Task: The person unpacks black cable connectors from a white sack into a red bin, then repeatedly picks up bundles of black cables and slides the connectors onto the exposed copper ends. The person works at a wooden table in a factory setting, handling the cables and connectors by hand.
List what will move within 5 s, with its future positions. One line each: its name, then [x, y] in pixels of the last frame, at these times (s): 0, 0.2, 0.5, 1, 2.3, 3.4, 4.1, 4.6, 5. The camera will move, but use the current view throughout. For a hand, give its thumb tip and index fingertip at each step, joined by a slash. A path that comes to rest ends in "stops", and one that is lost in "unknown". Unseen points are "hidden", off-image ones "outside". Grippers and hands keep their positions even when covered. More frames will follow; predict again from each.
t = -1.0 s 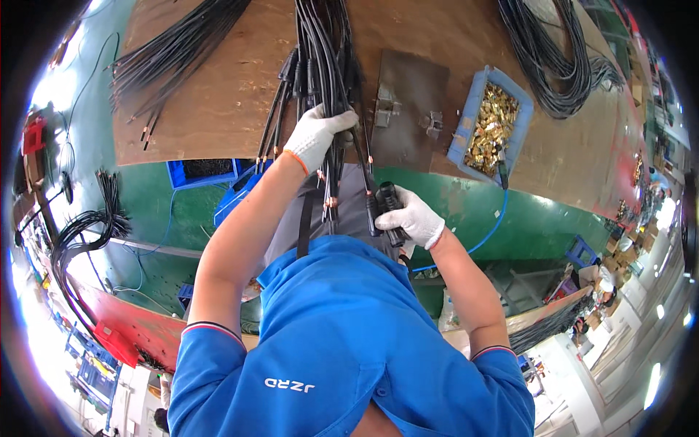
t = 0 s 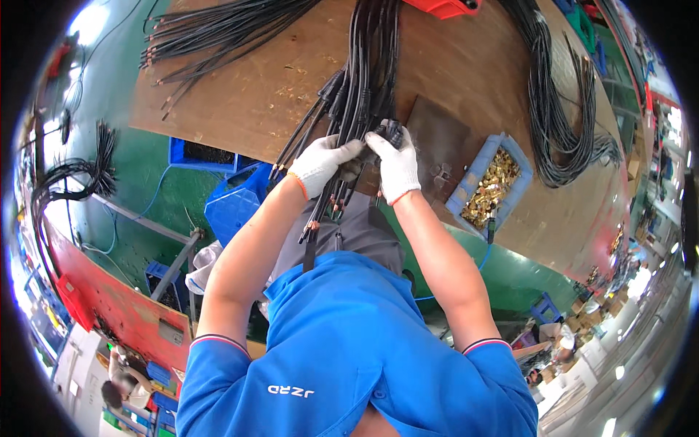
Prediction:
handful of black cable connectors: [388, 134] [398, 153] [401, 197] [389, 231] [387, 100] [420, 249] [403, 238] [369, 184] [376, 121]
left hand: [361, 144]/[362, 147] [351, 144]/[350, 147] [352, 140]/[350, 146] [365, 150]/[363, 152] [331, 141]/[336, 147] [383, 140]/[383, 149] [388, 147]/[384, 149] [358, 144]/[355, 150] [337, 137]/[339, 154]
right hand: [372, 136]/[383, 126] [383, 153]/[391, 144] [386, 201]/[392, 187] [374, 241]/[382, 226] [369, 101]/[373, 101] [421, 252]/[426, 236] [395, 244]/[396, 240] [363, 181]/[363, 188] [374, 100]/[370, 96]

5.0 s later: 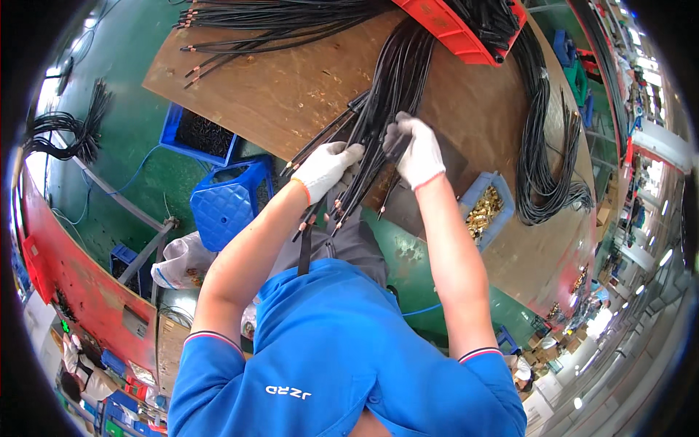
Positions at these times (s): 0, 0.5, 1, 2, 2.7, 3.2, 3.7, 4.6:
bundle of black cables: [384, 107] [383, 121] [389, 127] [386, 119] [384, 121] [388, 117] [382, 110] [400, 121]
handful of black cable connectors: [398, 143] [395, 186] [383, 248] [381, 191] hidden hidden hidden hidden
black cable connector: hidden hidden hidden hidden [489, 39] [489, 36] [406, 178] [390, 223]
left hand: [363, 150]/[358, 166] [363, 160]/[362, 166] [390, 169]/[387, 172] [388, 167]/[381, 172] [345, 165]/[345, 175] [353, 162]/[351, 157] [379, 183]/[378, 176] [404, 173]/[401, 167]
right hand: [400, 123]/[396, 119] [386, 186]/[394, 170] [373, 256]/[374, 239] [377, 193]/[381, 178] [480, 39]/[495, 39] [483, 34]/[499, 32] [405, 185]/[405, 171] [385, 230]/[385, 207]

